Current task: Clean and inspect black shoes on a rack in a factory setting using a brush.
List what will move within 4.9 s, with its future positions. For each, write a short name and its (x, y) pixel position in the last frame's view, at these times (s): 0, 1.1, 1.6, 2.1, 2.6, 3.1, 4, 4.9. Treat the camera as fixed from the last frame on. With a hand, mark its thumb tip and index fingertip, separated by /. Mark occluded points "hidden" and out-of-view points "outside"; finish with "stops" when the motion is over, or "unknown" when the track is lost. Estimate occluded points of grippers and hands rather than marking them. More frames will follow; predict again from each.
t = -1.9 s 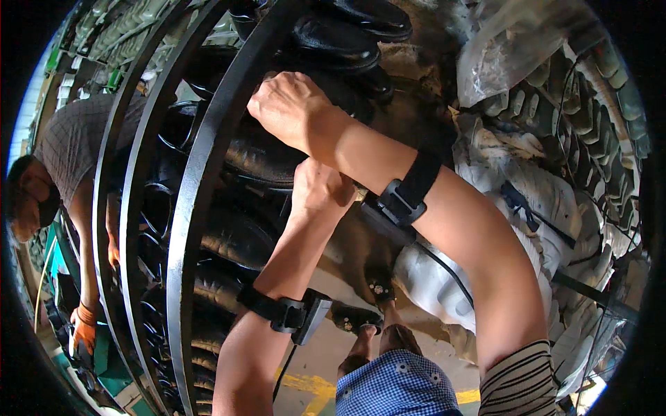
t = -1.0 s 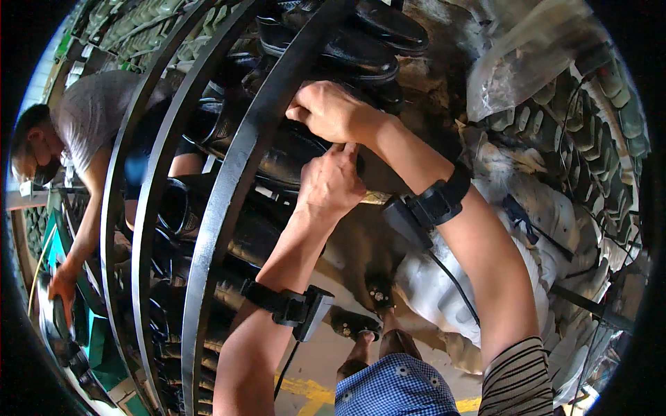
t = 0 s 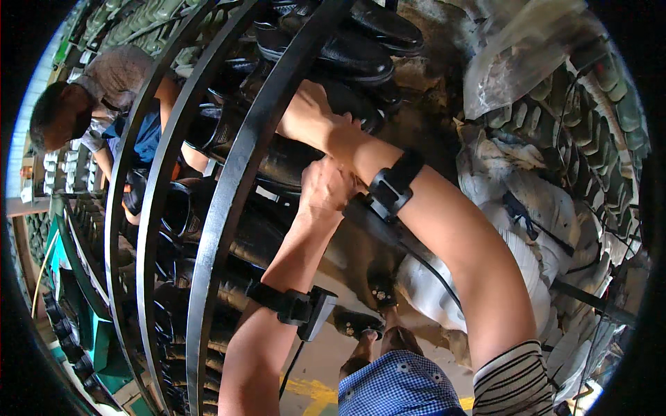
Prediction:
small wooden-handled brush: hidden (348, 217) (350, 217) (342, 217) (345, 216) (345, 215) (348, 216) (330, 279)
left hand: (354, 166)/(358, 126) (333, 198)/(315, 151) (333, 196)/(309, 165) (330, 200)/(317, 196) (330, 200)/(308, 184) (327, 198)/(309, 155) (333, 197)/(317, 151) (308, 267)/(294, 244)
right hand: (274, 111)/(276, 106) (277, 134)/(270, 128) (278, 148)/(265, 142) (281, 160)/(274, 154) (264, 154)/(266, 146) (301, 141)/(309, 146) (252, 101)/(241, 90) (238, 230)/(232, 224)

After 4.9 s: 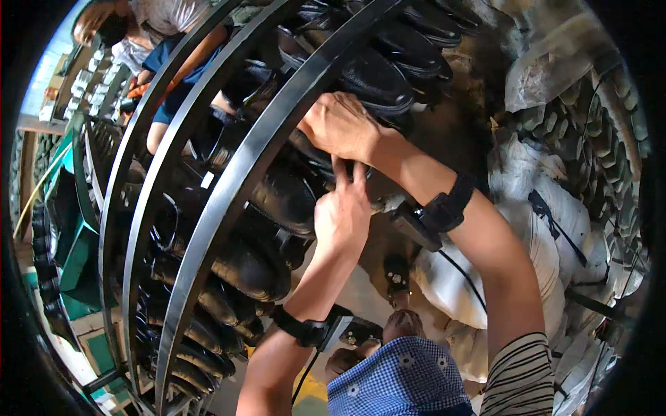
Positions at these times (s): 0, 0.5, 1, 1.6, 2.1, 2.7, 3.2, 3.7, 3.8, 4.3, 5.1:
small wooden-handled brush: (381, 206) (388, 203) (391, 198) hidden hidden hidden (369, 236) (356, 236) (353, 236) (341, 236) (339, 237)
left hand: (360, 190)/(351, 160) (368, 186)/(360, 148) (365, 178)/(360, 150) (361, 177)/(355, 139) (363, 168)/(355, 135) (354, 172)/(354, 136) (336, 217)/(321, 192) (315, 221)/(295, 199) (315, 220)/(295, 199) (311, 225)/(295, 199) (304, 229)/(293, 200)
right hand: (302, 121)/(296, 118) (293, 131)/(302, 122) (328, 150)/(344, 144) (299, 128)/(270, 117) (296, 118)/(281, 102) (274, 107)/(268, 101) (250, 128)/(247, 123) (249, 138)/(252, 135) (251, 141)/(257, 137) (262, 169)/(279, 158) (281, 129)/(279, 117)

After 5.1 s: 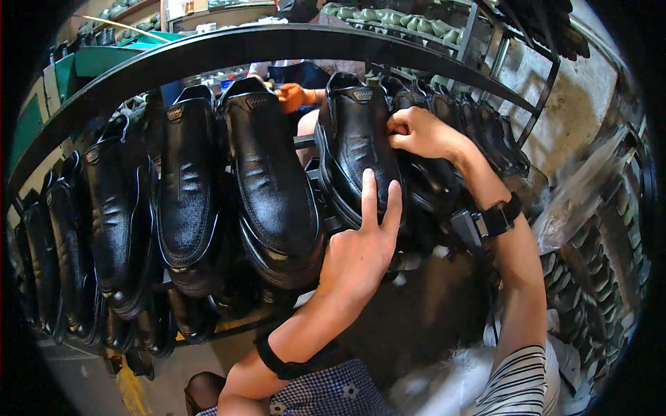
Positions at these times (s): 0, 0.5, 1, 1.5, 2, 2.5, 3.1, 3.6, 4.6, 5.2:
small wooden-handled brush: (404, 261) (403, 270) (406, 270) (410, 271) (458, 399) outside outside outside outside outside
left hand: (363, 238)/(388, 187) (376, 243)/(387, 197) (368, 236)/(392, 190) (379, 253)/(395, 201) (396, 366)/(391, 335) outside unknown
right hand: (394, 142)/(394, 137) (392, 101)/(397, 92) (442, 103)/(443, 101) (465, 142)/(462, 144) unknown

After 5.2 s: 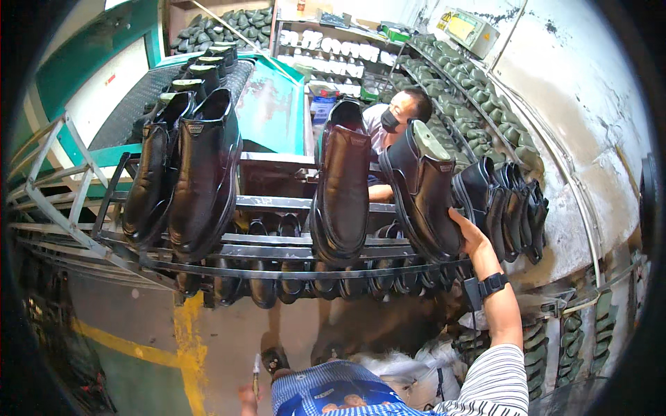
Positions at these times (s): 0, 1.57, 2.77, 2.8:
small wooden-handled brush: (256, 378) (181, 356) hidden hidden
black ankle boot with green last inside: (424, 193) (292, 261) outside outside
left hand: (249, 383)/(254, 384) (193, 374)/(204, 371) outside outside
right hand: (449, 208)/(431, 216) (330, 324)/(311, 319) outside outside

